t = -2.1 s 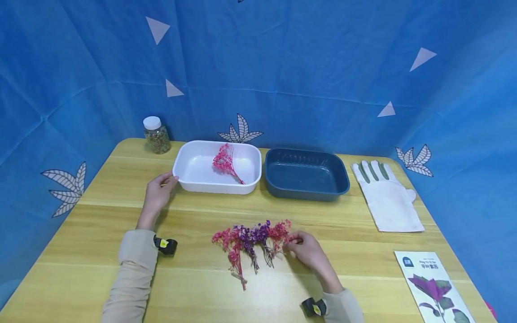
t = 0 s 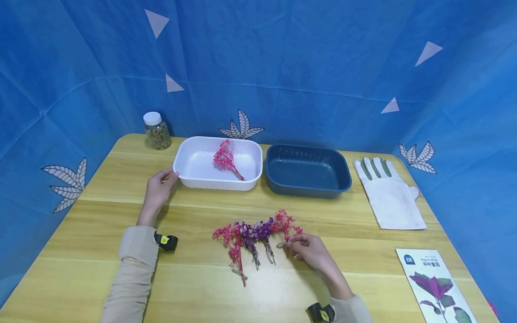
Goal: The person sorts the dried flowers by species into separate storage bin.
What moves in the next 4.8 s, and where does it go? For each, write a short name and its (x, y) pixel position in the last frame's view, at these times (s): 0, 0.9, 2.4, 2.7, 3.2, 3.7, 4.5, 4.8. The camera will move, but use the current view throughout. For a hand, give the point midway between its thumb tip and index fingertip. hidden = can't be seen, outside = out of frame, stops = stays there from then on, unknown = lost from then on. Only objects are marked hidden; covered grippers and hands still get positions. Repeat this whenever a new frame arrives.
short pink dried flower sprig: (284, 226) (288, 220) (285, 197) (277, 182) (243, 161) (223, 155) (215, 166) (213, 167)
right hand: (290, 243) (297, 235) (288, 215) (278, 202) (249, 176) (235, 166) (237, 169) (240, 193)

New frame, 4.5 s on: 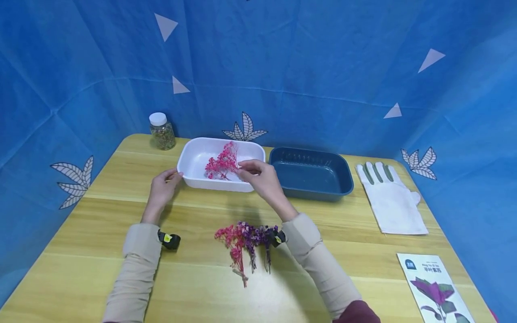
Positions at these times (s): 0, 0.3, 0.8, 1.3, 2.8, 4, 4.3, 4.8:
long pink dried flower sprig: (233, 246) (233, 246) (233, 246) (232, 245) (227, 249) (239, 190) (244, 174) (244, 152)
right hand: (240, 170) (243, 193) (244, 239) (242, 252) (245, 259) (247, 214) (250, 197) (251, 170)

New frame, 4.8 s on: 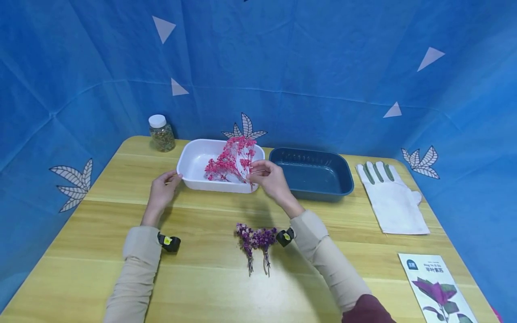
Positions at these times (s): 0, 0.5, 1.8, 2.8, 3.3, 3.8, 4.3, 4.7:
long pink dried flower sprig: (243, 153) (241, 144) (226, 167) stops
left hand: (182, 173) (182, 173) (183, 172) (200, 175) (237, 208) (245, 229) (249, 241) (246, 240)
right hand: (250, 171) (249, 162) (272, 167) (350, 187) stops

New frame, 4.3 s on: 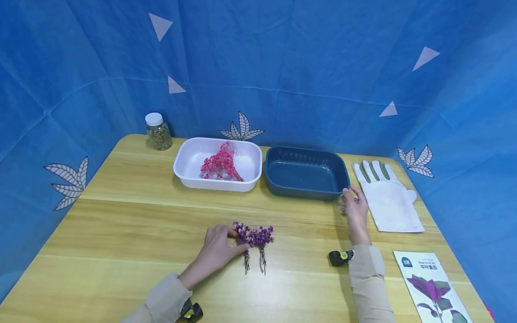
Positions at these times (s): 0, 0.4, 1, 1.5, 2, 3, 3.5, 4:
small purple dried flower sprig: hidden hidden (236, 219) (243, 216) (247, 217) (244, 219) (235, 218) (234, 218)
long pale purple dried flower sprig: (244, 236) (242, 234) (247, 227) (249, 225) (252, 226) (250, 224) (254, 238) (259, 260)
left hand: (245, 239) (242, 238) (241, 231) (244, 230) (246, 226) (247, 230) (243, 227) (239, 223)

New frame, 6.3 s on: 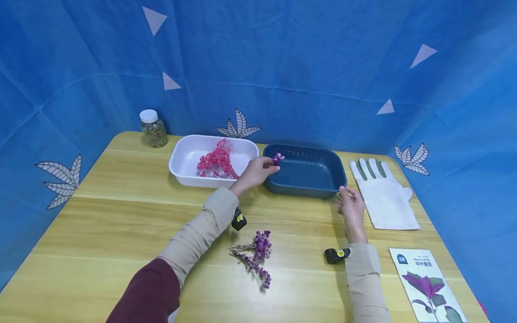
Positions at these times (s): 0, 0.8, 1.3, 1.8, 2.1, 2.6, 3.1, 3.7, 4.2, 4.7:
small purple dried flower sprig: (278, 160) (278, 173) (278, 173) (278, 173) (278, 173) (278, 173) (278, 173) (278, 173) (278, 173) hidden
bushy purple dried flower sprig: (259, 244) (259, 244) (259, 244) (259, 244) (259, 244) (258, 242) (256, 237) (250, 215) (256, 199) (270, 172)
left hand: (280, 167) (272, 174) (250, 205) (244, 233) (249, 242) (249, 246) (247, 240) (246, 229) (253, 213) (267, 185)

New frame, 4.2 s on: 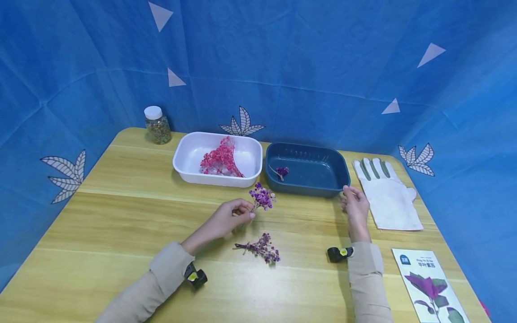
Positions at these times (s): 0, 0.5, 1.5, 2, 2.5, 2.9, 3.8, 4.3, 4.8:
bushy purple dried flower sprig: (261, 197) (275, 171) (288, 175) stops
left hand: (257, 212) (271, 184) (282, 166) (280, 168) (270, 183) (263, 203) (255, 242) (251, 247) (253, 241)

